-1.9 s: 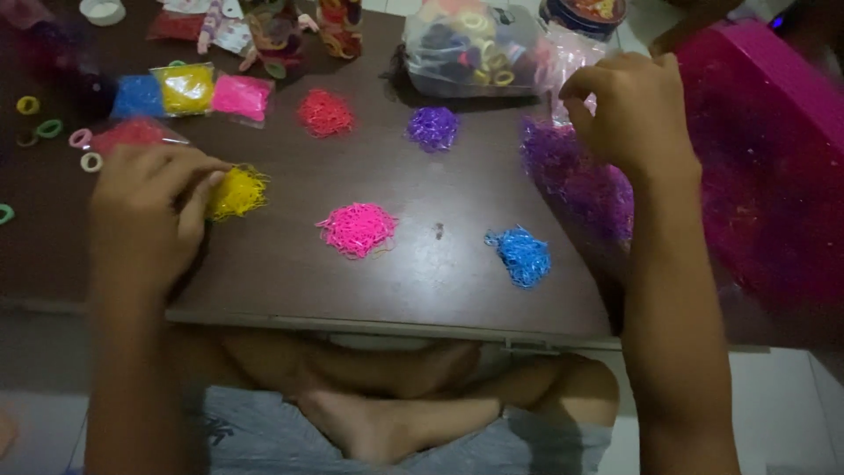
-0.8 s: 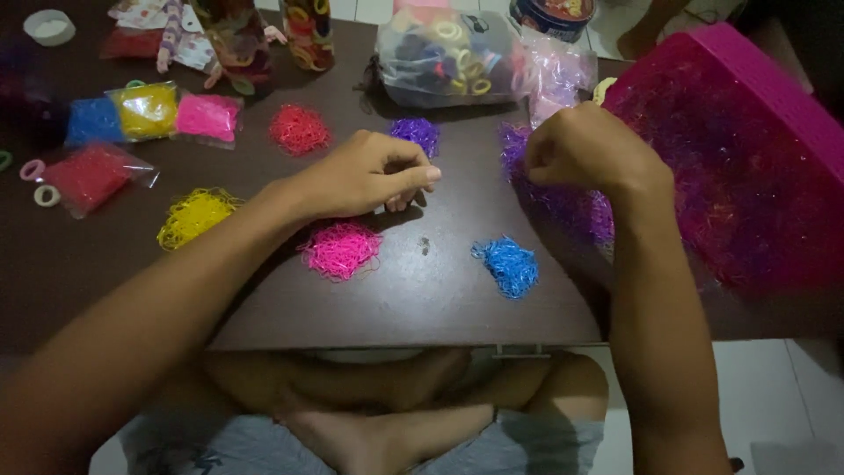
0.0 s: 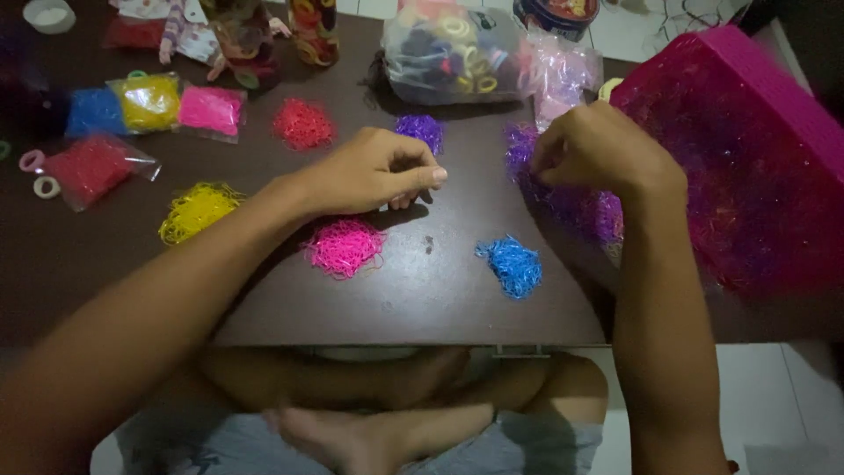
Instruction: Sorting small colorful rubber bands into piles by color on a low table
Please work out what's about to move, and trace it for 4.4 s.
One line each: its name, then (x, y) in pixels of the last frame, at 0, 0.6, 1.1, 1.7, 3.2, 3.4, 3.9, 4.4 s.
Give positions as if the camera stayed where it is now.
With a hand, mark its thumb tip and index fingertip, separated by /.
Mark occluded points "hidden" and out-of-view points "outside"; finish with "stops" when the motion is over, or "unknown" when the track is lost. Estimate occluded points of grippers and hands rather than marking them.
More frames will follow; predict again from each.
small red rubber band: hidden (524, 147) (452, 159) hidden hidden hidden hidden hidden
left hand: (435, 178)/(428, 189) (441, 187)/(445, 170) (443, 173)/(449, 161) (309, 82)/(313, 80) (333, 140)/(323, 120) (332, 140)/(321, 125) (331, 140)/(319, 128) (337, 142)/(313, 122)
right hand: (543, 180)/(537, 166) (522, 161)/(526, 151) (456, 162)/(456, 153) (503, 116)/(498, 110) (502, 132)/(503, 125) stops

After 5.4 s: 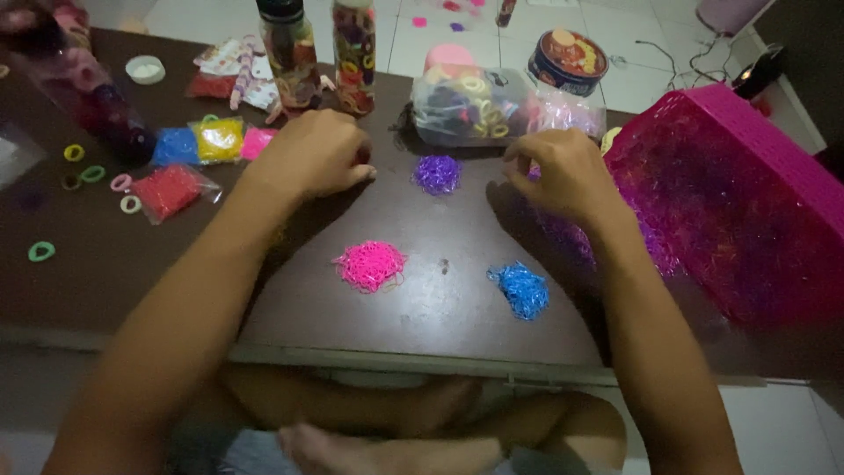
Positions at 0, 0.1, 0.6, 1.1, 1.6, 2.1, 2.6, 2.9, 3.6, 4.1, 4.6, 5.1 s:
left hand: (366, 176)/(351, 160) (364, 169)/(349, 154) (364, 170)/(341, 155) (358, 126)/(344, 122) (367, 176)/(362, 151) (400, 185)/(400, 159) (402, 179)/(403, 159) (405, 179)/(402, 153) stops
right hand: (514, 167)/(514, 162) (515, 168)/(514, 163) (512, 169)/(513, 163) (527, 159)/(520, 158) (545, 157)/(549, 157) (526, 167)/(526, 164) (528, 157)/(535, 153) (517, 157)/(519, 161) (517, 181)/(513, 172) (511, 178)/(513, 172) (511, 176)/(508, 171) (493, 184)/(465, 168)

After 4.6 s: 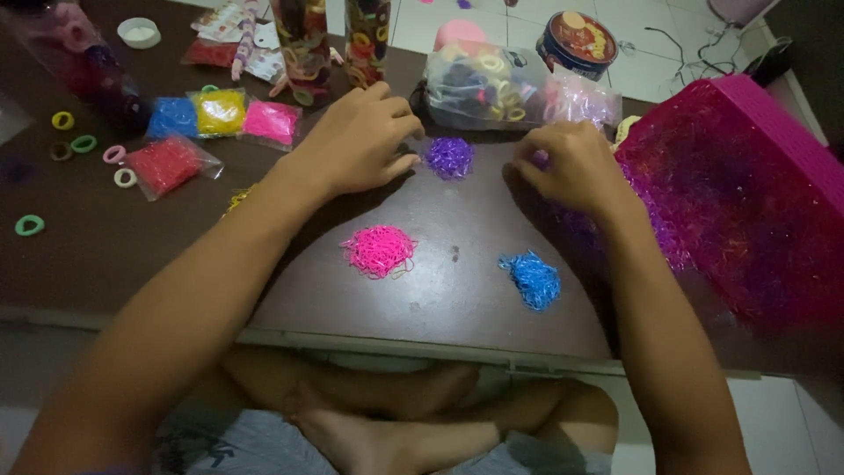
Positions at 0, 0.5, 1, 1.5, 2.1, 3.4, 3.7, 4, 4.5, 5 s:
left hand: (411, 156)/(412, 133) (412, 160)/(415, 131) (438, 196)/(447, 167) (456, 201)/(467, 173) (450, 189)/(458, 157) (444, 178)/(443, 158) stops
right hand: (525, 162)/(522, 158) (506, 170)/(478, 152) (521, 160)/(518, 151) (551, 148)/(557, 144) (508, 177)/(511, 173) (586, 191)/(565, 181) (582, 200)/(573, 187) (599, 191)/(579, 174) (592, 185)/(573, 175) (592, 192)/(576, 180)

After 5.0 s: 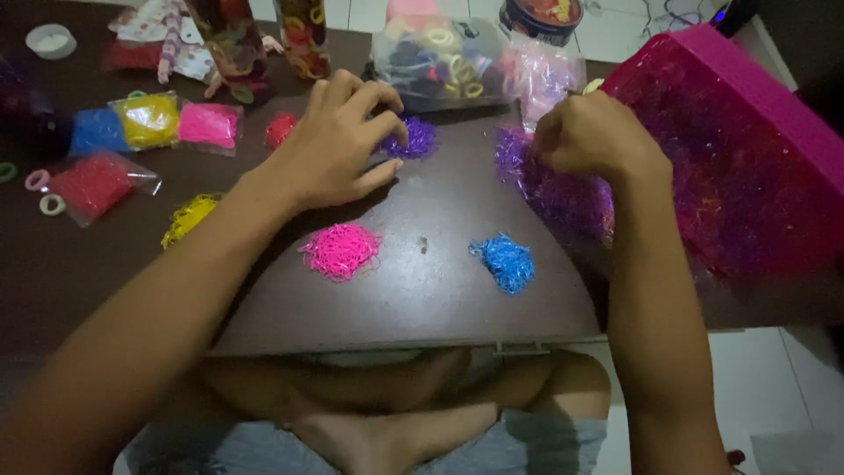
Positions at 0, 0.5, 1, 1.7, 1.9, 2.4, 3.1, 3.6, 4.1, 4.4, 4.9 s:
small blue rubber band: hidden hidden hidden hidden hidden (529, 145) (502, 220) hidden hidden hidden hidden
left hand: (394, 160)/(396, 135) (395, 159)/(395, 138) (394, 159)/(397, 135) (394, 161)/(396, 136) (394, 160)/(395, 138) (394, 162)/(395, 139) (393, 159)/(396, 136) (393, 158)/(396, 137) (378, 123)/(376, 116) stops
right hand: (561, 159)/(544, 148) (541, 157)/(540, 146) (556, 148)/(543, 141) (552, 155)/(547, 144) (552, 148)/(540, 138) (536, 149)/(532, 138) (517, 228)/(499, 219) (497, 201)/(487, 198) (537, 155)/(522, 137) (526, 117)/(520, 110) (506, 118)/(505, 119)

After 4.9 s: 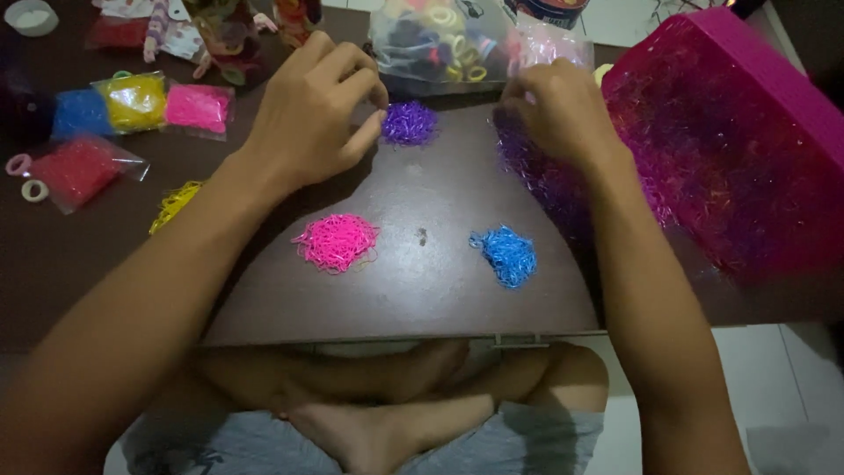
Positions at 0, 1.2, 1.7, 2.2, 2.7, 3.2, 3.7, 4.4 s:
small pink rubber band: hidden (434, 147) (338, 219) hidden hidden hidden hidden hidden
left hand: (376, 106)/(374, 99) (423, 146)/(420, 143) (329, 219)/(327, 213) (334, 220)/(332, 211) (326, 207)/(327, 193) (349, 216)/(339, 180) (198, 160)/(191, 152) (385, 136)/(380, 122)
right hand: (511, 103)/(510, 104) (440, 152)/(444, 124) (552, 114)/(537, 100) (523, 96)/(522, 87) (521, 90)/(527, 94) (380, 176)/(385, 173) (454, 94)/(453, 92) (540, 91)/(538, 84)

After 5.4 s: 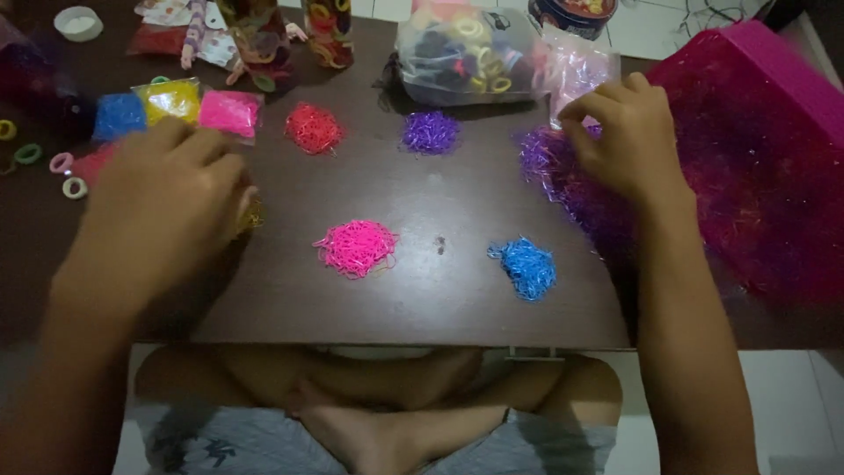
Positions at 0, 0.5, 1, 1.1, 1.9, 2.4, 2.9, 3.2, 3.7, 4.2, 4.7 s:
small purple rubber band: hidden hidden hidden hidden hidden hidden hidden hidden (526, 184) (492, 166) (429, 123)
left hand: (245, 190)/(231, 174) (419, 172)/(418, 157) (447, 186)/(427, 191) (445, 186)/(428, 192) (469, 179)/(470, 160) (322, 101)/(322, 102) (372, 109)/(364, 100) (397, 142)/(384, 135) (406, 141)/(389, 136) (465, 170)/(459, 158) (420, 122)/(418, 116)
right hand: (573, 121)/(569, 116) (570, 146)/(572, 132) (572, 139)/(579, 130) (580, 135)/(583, 129) (490, 155)/(488, 154) (542, 116)/(545, 120) (562, 128)/(559, 124) (532, 191)/(541, 169) (529, 190)/(542, 181) (496, 168)/(501, 164) (544, 144)/(554, 141)

